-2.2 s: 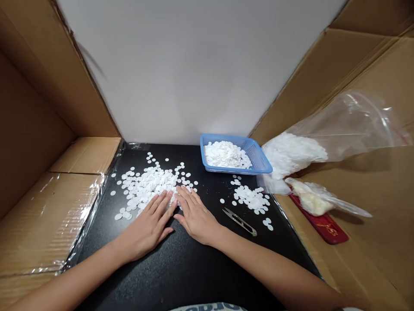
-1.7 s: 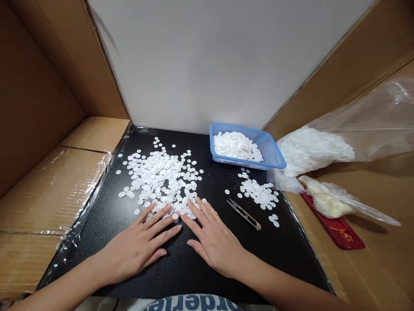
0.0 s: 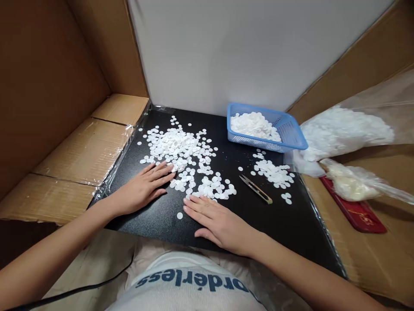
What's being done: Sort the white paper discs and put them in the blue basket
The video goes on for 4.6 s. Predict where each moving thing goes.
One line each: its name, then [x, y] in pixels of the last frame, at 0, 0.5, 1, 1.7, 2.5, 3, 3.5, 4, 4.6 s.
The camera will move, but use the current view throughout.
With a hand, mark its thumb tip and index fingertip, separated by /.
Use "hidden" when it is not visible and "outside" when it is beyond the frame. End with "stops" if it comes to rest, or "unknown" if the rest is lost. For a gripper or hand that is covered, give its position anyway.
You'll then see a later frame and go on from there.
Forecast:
left hand: [165, 190]/[177, 176] [179, 202]/[188, 183] [176, 192]/[183, 185] [185, 205]/[182, 203] [182, 197]/[181, 203] [186, 183]/[187, 186] [181, 187]/[179, 190] [191, 193]/[195, 195] [202, 188]/[200, 189]
right hand: [192, 235]/[182, 210] [210, 199]/[199, 194] [214, 211]/[202, 203] [202, 194]/[196, 194] [188, 190]/[188, 190] [195, 189]/[196, 192] [191, 184]/[191, 185] [211, 190]/[206, 192] [214, 195]/[213, 200]

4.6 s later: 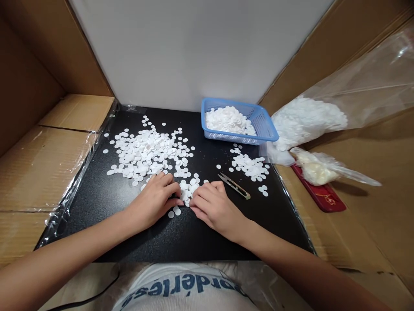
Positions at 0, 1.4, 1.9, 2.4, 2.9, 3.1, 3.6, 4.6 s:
left hand: [180, 197]/[178, 198] [172, 192]/[174, 194] [166, 187]/[171, 188] [161, 199]/[177, 199] [165, 188]/[169, 191] [165, 188]/[167, 191] [169, 189]/[167, 194] [169, 188]/[170, 193]
right hand: [192, 204]/[192, 209] [200, 201]/[194, 204] [197, 206]/[201, 209] [182, 188]/[183, 192] [176, 189]/[177, 191] [177, 194]/[179, 196] [182, 186]/[177, 192] [179, 193]/[182, 193]

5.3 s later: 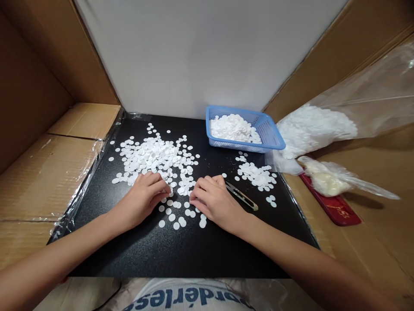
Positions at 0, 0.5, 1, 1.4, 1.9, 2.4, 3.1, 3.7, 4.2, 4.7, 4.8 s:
left hand: [167, 192]/[170, 196] [179, 190]/[179, 189] [168, 206]/[166, 212] [175, 191]/[174, 194] [176, 199]/[175, 203] [182, 185]/[180, 188] [183, 183]/[182, 187] [182, 185]/[181, 187] [181, 185]/[181, 187] [175, 188]/[173, 196] [176, 187]/[174, 196]
right hand: [191, 200]/[193, 203] [192, 195]/[194, 198] [192, 201]/[193, 205] [184, 195]/[185, 194] [187, 201]/[192, 203] [187, 186]/[185, 187] [187, 192]/[188, 191] [193, 192]/[192, 190] [192, 194]/[194, 192] [192, 187]/[192, 184] [199, 183]/[199, 186]

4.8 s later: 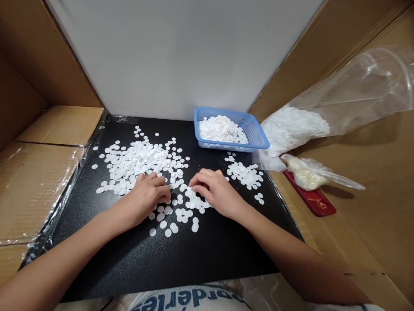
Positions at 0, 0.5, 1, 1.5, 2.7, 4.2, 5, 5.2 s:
metal thread snips: [231, 197] [231, 197] [231, 197] [231, 197] [231, 197] [201, 191] [186, 196] [186, 197]
small white paper disc: hidden [189, 206] [177, 183] [180, 191] [174, 183] [187, 196] [182, 197] [182, 196]
left hand: [166, 194]/[165, 203] [186, 203]/[185, 205] [181, 183]/[173, 184] [183, 193]/[179, 193] [177, 184]/[176, 182] [189, 193]/[185, 196] [188, 198]/[184, 196] [188, 197]/[183, 195]
right hand: [190, 189]/[189, 192] [191, 208]/[194, 207] [179, 210]/[183, 212] [189, 206]/[187, 204] [190, 206]/[190, 208] [206, 194]/[194, 177] [192, 197]/[181, 186] [193, 198]/[182, 186]

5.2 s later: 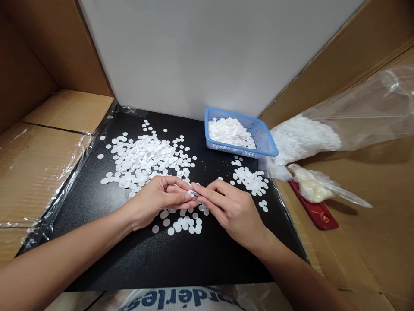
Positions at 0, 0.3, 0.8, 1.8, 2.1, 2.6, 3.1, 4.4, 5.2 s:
metal thread snips: [198, 195] [197, 195] [197, 195] [241, 190] [252, 196] stops
left hand: [198, 195]/[192, 193] [198, 197]/[193, 196] [197, 197]/[193, 196] [184, 197]/[186, 204] [198, 201]/[202, 203] [200, 203]/[200, 205] [203, 199]/[200, 204] [207, 198]/[205, 202] [192, 201]/[202, 214]
right hand: [202, 197]/[191, 184] [201, 198]/[190, 185] [201, 198]/[190, 186] [234, 191]/[231, 185] [218, 205]/[213, 204] [220, 209]/[224, 216] [232, 204]/[232, 210] [233, 211]/[223, 205] [226, 211]/[219, 209]

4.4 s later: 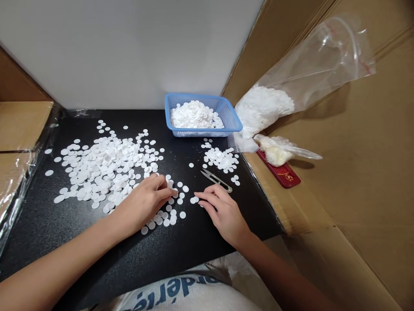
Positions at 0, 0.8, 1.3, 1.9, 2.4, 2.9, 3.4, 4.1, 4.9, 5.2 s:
small white paper disc: hidden hidden hidden hidden [162, 195] [166, 192] [213, 155] hidden hidden hidden
left hand: [173, 194]/[176, 197] [160, 201]/[173, 210] [159, 189]/[163, 193] [167, 195]/[166, 200] [162, 194]/[164, 200] [167, 198]/[164, 193] [164, 196]/[167, 197] [168, 196]/[169, 201] stops
right hand: [203, 199]/[193, 196] [196, 200]/[190, 201] [183, 197]/[177, 198] [172, 197]/[176, 199] [175, 193]/[178, 196] [167, 190]/[164, 189] [212, 157]/[209, 161] [190, 195]/[195, 201] [191, 192]/[189, 198] [195, 193]/[189, 197]

